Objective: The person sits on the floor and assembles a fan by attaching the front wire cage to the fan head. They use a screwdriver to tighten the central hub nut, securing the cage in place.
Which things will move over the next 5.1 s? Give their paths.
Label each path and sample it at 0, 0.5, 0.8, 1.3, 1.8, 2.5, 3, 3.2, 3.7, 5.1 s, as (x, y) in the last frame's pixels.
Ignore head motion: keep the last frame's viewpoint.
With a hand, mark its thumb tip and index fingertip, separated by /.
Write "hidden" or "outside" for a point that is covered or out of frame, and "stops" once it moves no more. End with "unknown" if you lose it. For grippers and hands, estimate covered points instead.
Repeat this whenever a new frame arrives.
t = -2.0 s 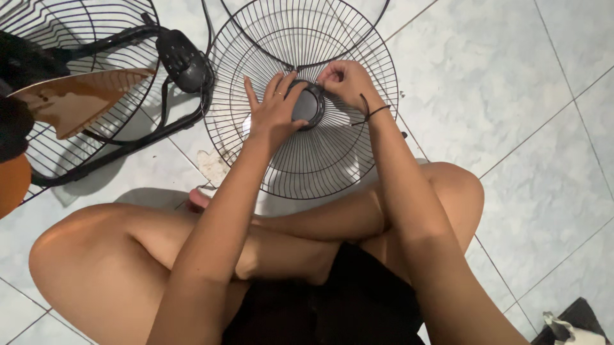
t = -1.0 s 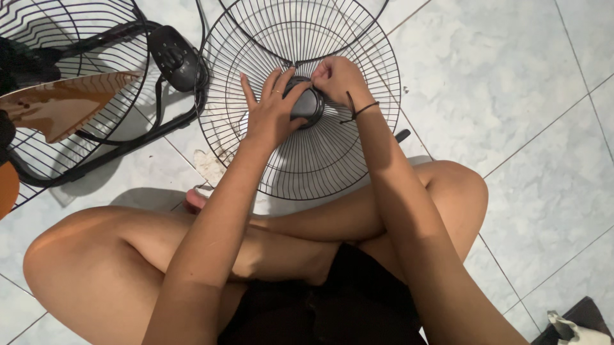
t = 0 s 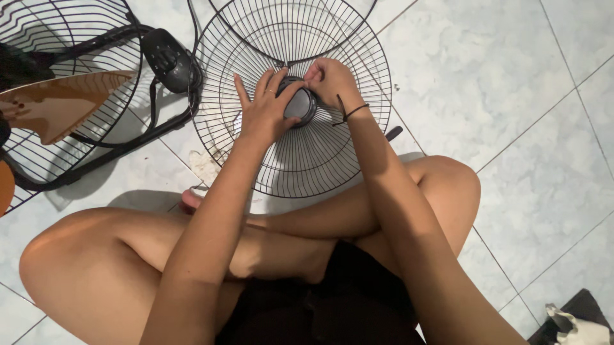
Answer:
small black-handled screwdriver: (393, 133) (393, 133) (391, 140) (411, 44) (327, 71) (326, 73) (317, 78) (316, 69) (319, 71) (318, 81)
right hand: (307, 84)/(311, 81) (400, 118)/(398, 115) (394, 144)/(394, 132) (408, 50)/(418, 37) (328, 73)/(337, 67) (326, 76)/(335, 69) (308, 81)/(329, 75) (308, 72)/(317, 64) (314, 75)/(316, 59) (317, 86)/(312, 72)

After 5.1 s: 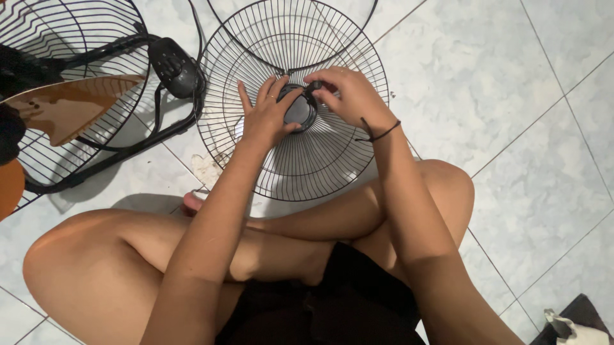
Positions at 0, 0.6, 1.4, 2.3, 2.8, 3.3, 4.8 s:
left hand: (299, 130)/(300, 92) (299, 130)/(299, 91) (300, 128)/(298, 86) (303, 125)/(304, 84) (306, 123)/(305, 85) stops
right hand: (316, 94)/(310, 80) (312, 76)/(325, 79) (304, 87)/(315, 75) (303, 86)/(312, 69) (318, 86)/(311, 74) (322, 87)/(328, 71) (320, 93)/(328, 81)

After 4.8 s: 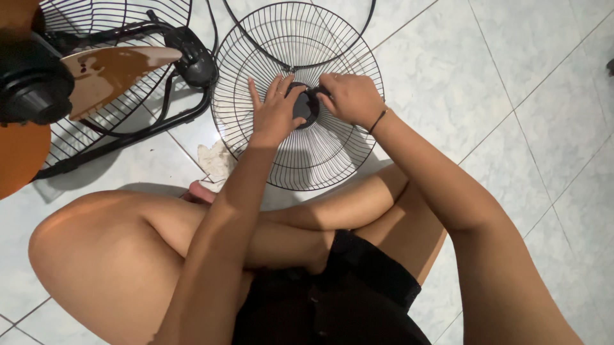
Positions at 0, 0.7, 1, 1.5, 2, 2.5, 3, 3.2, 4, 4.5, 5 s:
small black-handled screwdriver: (319, 91) (313, 77) (315, 81) (317, 87) (321, 88) (324, 89) (319, 113) (328, 81) (318, 83) (312, 84) (308, 77)
right hand: (321, 96)/(328, 86) (307, 80)/(320, 76) (315, 89)/(312, 79) (318, 80)/(331, 81) (316, 88)/(312, 76) (323, 93)/(333, 84) (325, 112)/(322, 106) (326, 87)/(332, 82) (318, 85)/(326, 79) (312, 86)/(320, 79) (310, 77)/(316, 69)

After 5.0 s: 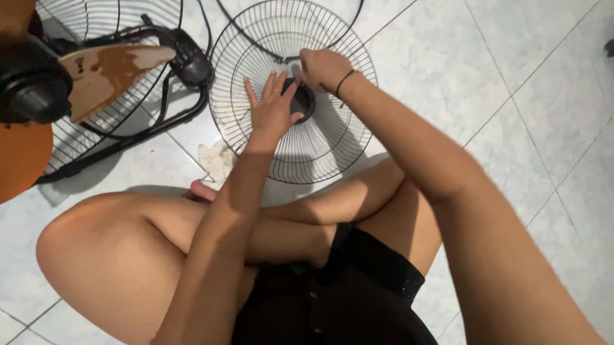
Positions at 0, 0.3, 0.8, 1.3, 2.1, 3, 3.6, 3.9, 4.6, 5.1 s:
small black-handled screwdriver: (301, 73) (303, 75) (306, 79) (399, 52) (378, 86) (359, 73) (367, 69) (377, 71) (324, 97) (322, 97)
left hand: (301, 119)/(297, 81) (301, 119)/(296, 83) (299, 120)/(295, 82) (295, 134)/(292, 91) (299, 136)/(298, 111) (300, 130)/(297, 119) (301, 136)/(299, 117) (302, 136)/(298, 121) (301, 134)/(296, 117) (274, 115)/(277, 95)
right hand: (304, 73)/(309, 65) (302, 84)/(292, 76) (309, 71)/(316, 73) (401, 62)/(395, 53) (372, 95)/(377, 96) (356, 77)/(362, 76) (359, 74)/(365, 72) (365, 76)/(370, 73) (316, 103)/(317, 102) (315, 105)/(316, 104)

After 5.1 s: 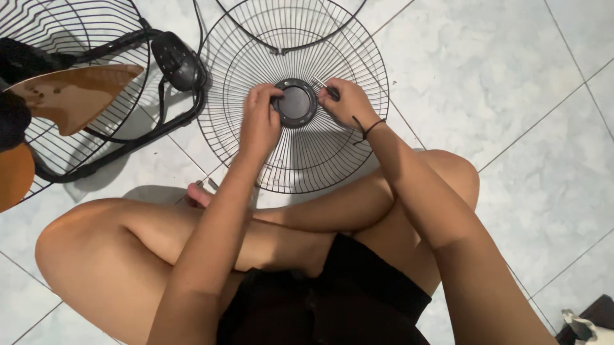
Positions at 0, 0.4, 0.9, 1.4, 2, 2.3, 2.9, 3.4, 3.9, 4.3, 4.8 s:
small black-handled screwdriver: (330, 90) (329, 93) (300, 113) (303, 107) (301, 100) (300, 102) (296, 103) (292, 103) (295, 100) (303, 94) (305, 115)
left hand: (277, 112)/(279, 91) (278, 125)/(272, 90) (283, 125)/(274, 89) (284, 125)/(274, 91) (284, 123)/(271, 90) (284, 124)/(271, 90) (285, 123)/(271, 90) (284, 123)/(270, 90) (285, 120)/(281, 113) stops
right hand: (321, 99)/(324, 97) (319, 98)/(325, 97) (294, 120)/(296, 116) (294, 116)/(295, 118) (291, 108)/(294, 108) (292, 111)/(295, 110) (289, 111)/(294, 113) (288, 109)/(295, 108) (289, 110)/(297, 108) (303, 106)/(304, 93) (308, 119)/(306, 116)

